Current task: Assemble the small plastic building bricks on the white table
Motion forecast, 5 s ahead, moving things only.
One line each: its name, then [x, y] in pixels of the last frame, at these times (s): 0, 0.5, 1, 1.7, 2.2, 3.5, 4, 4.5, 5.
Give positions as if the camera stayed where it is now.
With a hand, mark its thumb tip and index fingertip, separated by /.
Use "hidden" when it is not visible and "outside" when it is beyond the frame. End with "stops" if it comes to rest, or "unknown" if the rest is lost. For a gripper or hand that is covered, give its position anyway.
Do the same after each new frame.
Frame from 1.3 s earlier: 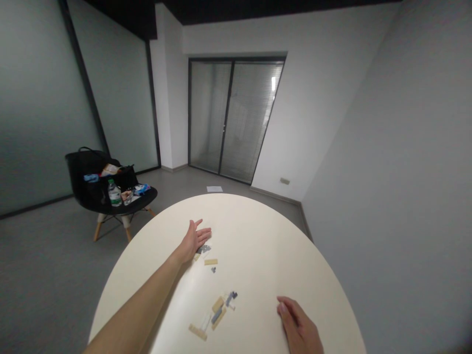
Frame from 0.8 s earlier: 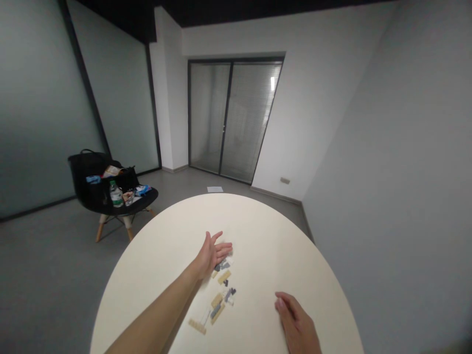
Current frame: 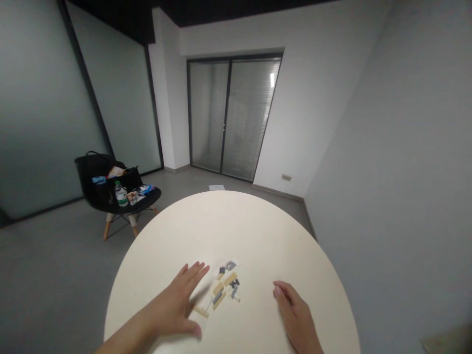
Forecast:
long thin tan brick: [201, 312] [206, 302] [212, 290] stops
long thin tan brick: [219, 301] [221, 299] [226, 292] stops
wide tan plate: [218, 288] [222, 284] [228, 278] stops
wide tan plate: [230, 279] [233, 277] [238, 272] stops
left hand: [196, 339]/[206, 269] [211, 310]/[215, 258] [212, 266]/[213, 254] [203, 269]/[206, 254] [202, 268]/[205, 253] [213, 267]/[218, 265] [212, 259]/[215, 261] [226, 276]/[230, 283] [221, 266]/[227, 266]
right hand: [276, 288]/[272, 286] [276, 290]/[272, 288] [270, 285]/[266, 283] [255, 274]/[254, 262] [254, 274]/[254, 262] [255, 274]/[255, 262] [257, 271]/[255, 263] [237, 282]/[232, 280] [255, 267]/[253, 268]

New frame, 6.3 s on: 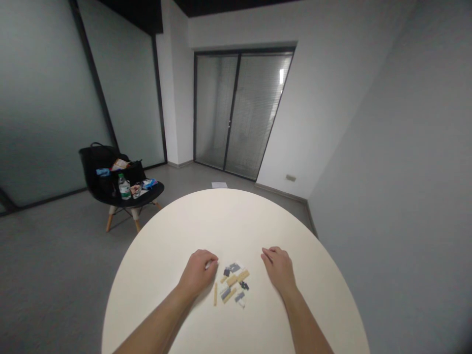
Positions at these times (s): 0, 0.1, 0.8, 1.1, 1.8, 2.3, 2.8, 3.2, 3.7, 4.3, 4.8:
long thin tan brick: [215, 294] [215, 294] [215, 294] [215, 294] [215, 294] [215, 294] [216, 293] [216, 292] [216, 279] [216, 269] [225, 267]
small white brick: [240, 265] [240, 265] [241, 266] [240, 266] [278, 253] [273, 255] [271, 255] stops
left hand: [216, 261]/[219, 263] [216, 261]/[219, 264] [216, 261]/[219, 264] [216, 261]/[219, 264] [216, 261]/[220, 265] [218, 262]/[221, 266] [218, 305]/[219, 277] [219, 310]/[218, 284] [216, 292]/[218, 274] [218, 260]/[212, 258] [224, 262]/[215, 267]
right hand: [264, 254]/[262, 250] [265, 254]/[262, 249] [243, 266]/[243, 270] [242, 266]/[241, 266] [279, 254]/[278, 254] [276, 254]/[274, 258] [277, 256]/[274, 256] [275, 256]/[273, 256] [273, 256]/[271, 257] [265, 253]/[262, 255] [226, 273]/[225, 274]

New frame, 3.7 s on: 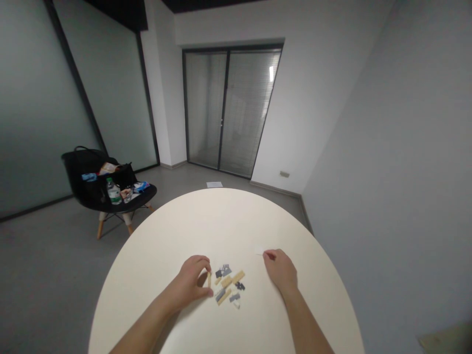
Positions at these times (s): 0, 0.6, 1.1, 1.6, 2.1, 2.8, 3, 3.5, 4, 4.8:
long thin tan brick: [209, 281] [208, 271] [218, 269] [243, 258] [251, 262] [262, 267] [262, 268] [258, 265] [257, 263] [257, 261]
left hand: [209, 294]/[211, 276] [210, 262]/[204, 261] [216, 264]/[207, 269] [219, 269]/[210, 274] [216, 272]/[211, 277] [215, 273]/[209, 279] [215, 273]/[209, 279] [213, 274]/[214, 277] [218, 294]/[219, 295] [218, 297]/[216, 303]
right hand: [267, 253]/[265, 254] [258, 251]/[256, 253] [219, 275]/[217, 275] [245, 253]/[243, 256] [257, 259]/[252, 262] [262, 259]/[260, 267] [264, 260]/[262, 268] [261, 261]/[261, 268] [260, 258]/[263, 268] [261, 255]/[264, 268]

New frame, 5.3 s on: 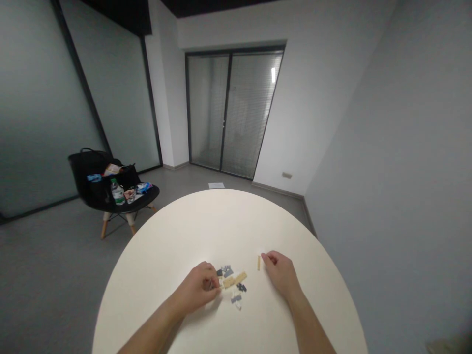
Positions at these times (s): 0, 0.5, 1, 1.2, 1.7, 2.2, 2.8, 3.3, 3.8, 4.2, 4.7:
long thin tan brick: [223, 286] [225, 276] [226, 274] [241, 266] [267, 272] [266, 267] [261, 265] stops
left hand: [216, 291]/[217, 293] [220, 278]/[219, 281] [220, 277]/[220, 279] [220, 273]/[220, 275] [219, 272]/[218, 277] [218, 272]/[218, 277] [218, 272]/[218, 278] [218, 272]/[218, 278] [217, 273]/[217, 278] [220, 282]/[222, 283] [224, 288]/[226, 289]
right hand: [264, 253]/[265, 265] [231, 271]/[228, 271] [227, 274]/[227, 278] [244, 261]/[244, 264] [269, 265]/[266, 267] [267, 270]/[265, 268] [264, 262]/[260, 264] [262, 265]/[258, 268] [264, 268]/[260, 272] [262, 265]/[260, 270] [257, 264]/[254, 269]

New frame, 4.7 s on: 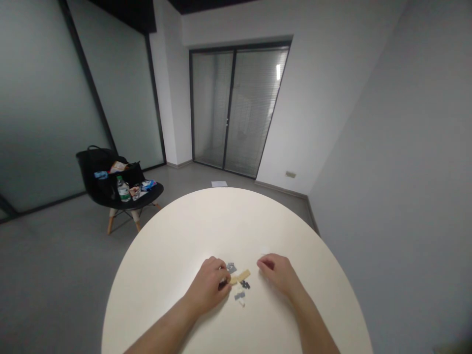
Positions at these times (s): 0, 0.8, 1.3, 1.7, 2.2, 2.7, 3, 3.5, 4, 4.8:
wide tan plate: [233, 281] [237, 293] [265, 282] [266, 283] stops
wide tan plate: [244, 275] [244, 275] [244, 275] [244, 275] [244, 275] [244, 275] [239, 282] stops
long gray brick: [220, 286] [220, 286] [220, 286] [220, 286] [220, 286] [220, 286] [220, 286] [220, 286] [220, 287] [232, 291]
left hand: [228, 285]/[230, 286] [232, 295]/[232, 291] [220, 269]/[221, 272] [220, 267]/[220, 272] [219, 272]/[221, 275] [235, 293]/[245, 284] [229, 283]/[235, 284] [215, 271]/[225, 272] [213, 277]/[213, 279] [226, 293]/[229, 293]
right hand: [261, 263]/[258, 268] [243, 298]/[237, 301] [268, 284]/[269, 290] [266, 286]/[268, 294] [266, 279]/[270, 294] [269, 273]/[269, 287] [269, 273]/[269, 287] [269, 273]/[270, 287] [263, 278]/[264, 292] [238, 295]/[235, 292]

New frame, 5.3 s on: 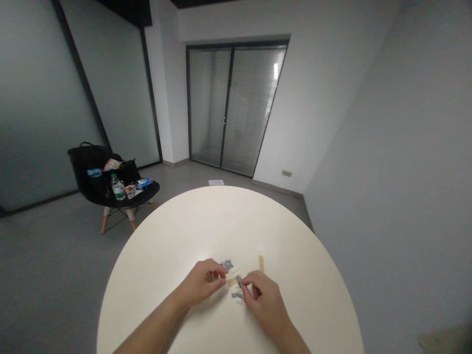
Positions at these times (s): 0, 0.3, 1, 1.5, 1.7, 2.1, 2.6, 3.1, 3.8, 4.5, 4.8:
wide tan plate: [233, 281] [233, 281] [233, 281] [233, 281] [233, 281] [237, 282] [231, 284] [234, 284] [254, 259] [274, 247] [275, 246]
long gray brick: [240, 282] [277, 272] [270, 282] stops
left hand: [224, 280]/[228, 278] [215, 268]/[219, 268] [216, 269]/[218, 271] [211, 268]/[217, 267] [212, 269]/[219, 269] [230, 287]/[234, 285] [221, 285]/[226, 287] [227, 283]/[230, 287] [217, 264]/[221, 266] [213, 259]/[216, 262] [213, 259]/[215, 261]
right hand: [245, 285]/[241, 288] [280, 273]/[279, 277] [271, 280]/[270, 289] [269, 282]/[268, 291] [270, 281]/[267, 289] [270, 277]/[267, 282] [272, 274]/[268, 279] [243, 289]/[237, 285] [260, 270]/[256, 269] [277, 248]/[275, 248] [276, 250]/[273, 249]

